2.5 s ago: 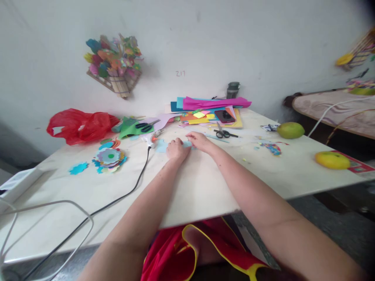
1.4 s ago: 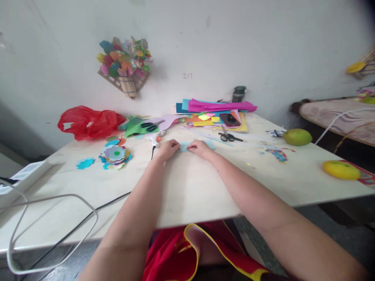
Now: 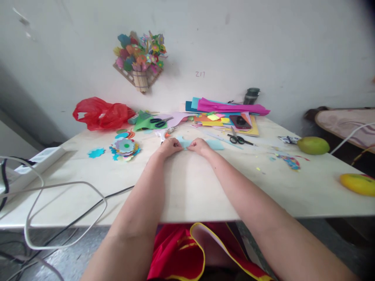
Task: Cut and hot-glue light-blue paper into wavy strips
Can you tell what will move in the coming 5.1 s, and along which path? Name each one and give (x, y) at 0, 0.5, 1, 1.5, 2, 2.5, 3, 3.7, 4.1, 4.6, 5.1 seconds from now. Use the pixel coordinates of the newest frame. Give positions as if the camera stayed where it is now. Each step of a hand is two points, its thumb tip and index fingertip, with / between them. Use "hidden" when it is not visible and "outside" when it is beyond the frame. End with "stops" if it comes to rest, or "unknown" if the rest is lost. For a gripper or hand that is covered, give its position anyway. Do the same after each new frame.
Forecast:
left hand: (182, 149)/(180, 148) (181, 147)/(178, 148) (177, 147)/(173, 147) (178, 142)/(175, 138) (184, 146)/(179, 137) (178, 145)/(174, 136) (186, 146)/(182, 137) (183, 144)/(182, 135) (199, 151)/(197, 150) (193, 145)/(190, 142) (186, 141)/(184, 134)
right hand: (187, 148)/(189, 150) (188, 148)/(190, 149) (188, 148)/(189, 146) (185, 147)/(188, 144) stops

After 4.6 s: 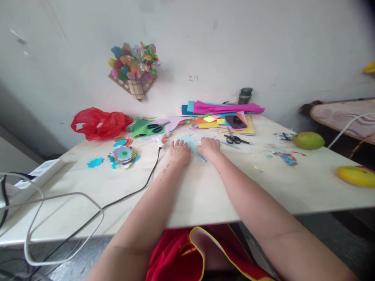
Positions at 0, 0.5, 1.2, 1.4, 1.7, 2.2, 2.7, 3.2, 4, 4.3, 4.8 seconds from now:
light-blue paper strip with a wavy edge: (193, 147) (190, 149) (187, 149) (187, 149) (187, 149) (188, 150) (198, 159) (188, 149) (185, 151) stops
white hot glue gun with black cord: (159, 140) (159, 140) (159, 140) (159, 139) (159, 139) (164, 128) (198, 129) (199, 129) (202, 134) (203, 134) (205, 135)
left hand: (191, 148)/(188, 146) (183, 144)/(181, 138) (166, 142)/(158, 145) (163, 143)/(158, 145) (161, 142)/(159, 145) (169, 135)/(164, 132) (193, 141)/(193, 134) (184, 151)/(181, 150) (177, 150)/(179, 148) stops
right hand: (198, 146)/(201, 143) (192, 148)/(191, 146) (186, 150)/(187, 149) (184, 151)/(186, 151) (185, 150)/(186, 151) (185, 144)/(184, 139) (191, 128)/(190, 131) (191, 133)/(194, 134) (196, 140)/(199, 140) stops

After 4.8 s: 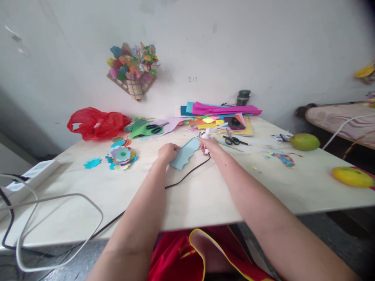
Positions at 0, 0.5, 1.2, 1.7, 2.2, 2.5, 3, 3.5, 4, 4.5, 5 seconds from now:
white hot glue gun with black cord: (205, 136) (205, 136) (204, 136) (203, 136) (202, 137) (201, 137) (201, 137) (200, 137) (199, 138) (196, 139) (196, 139)
left hand: (176, 151)/(180, 149) (176, 151)/(180, 149) (176, 151)/(180, 149) (177, 151)/(180, 149) (177, 151)/(180, 149) (177, 151)/(180, 149) (176, 151)/(180, 149) (177, 151)/(180, 148) (176, 150)/(179, 148) (175, 150)/(178, 147) (174, 153)/(172, 150)
right hand: (197, 139)/(200, 143) (198, 138)/(200, 143) (196, 138)/(200, 142) (195, 140)/(199, 143) (195, 141)/(199, 145) (194, 141)/(198, 145) (194, 138)/(197, 145) (192, 139)/(197, 145) (190, 140)/(197, 146) (189, 142)/(195, 147) (189, 143)/(195, 148)

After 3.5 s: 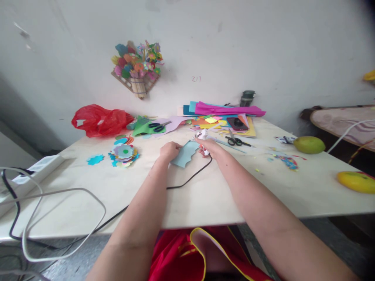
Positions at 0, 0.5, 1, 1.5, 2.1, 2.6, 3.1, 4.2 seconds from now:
left hand: (179, 150)/(182, 148) (178, 149)/(181, 147) (177, 149)/(180, 147) (175, 152)/(174, 149) (169, 156)/(171, 153) (170, 152)/(172, 150) (170, 152)/(172, 150) (166, 155)/(168, 152)

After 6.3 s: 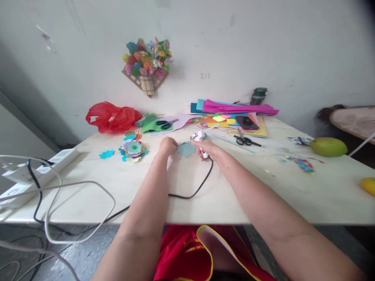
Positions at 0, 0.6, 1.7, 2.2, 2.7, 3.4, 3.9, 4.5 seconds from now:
white hot glue gun with black cord: (199, 139) (198, 139) (196, 139) (196, 140) (194, 140) stops

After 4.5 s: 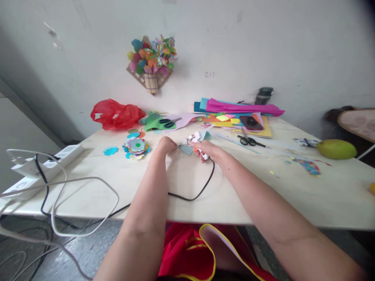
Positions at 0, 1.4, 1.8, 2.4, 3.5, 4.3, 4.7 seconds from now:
white hot glue gun with black cord: (195, 140) hidden hidden (206, 133) stops
left hand: (175, 149)/(177, 147) (175, 138)/(177, 134) (179, 141)/(174, 137) (179, 143)/(173, 137) (177, 141)/(173, 135) (171, 137)/(172, 136) (189, 149)/(186, 140)

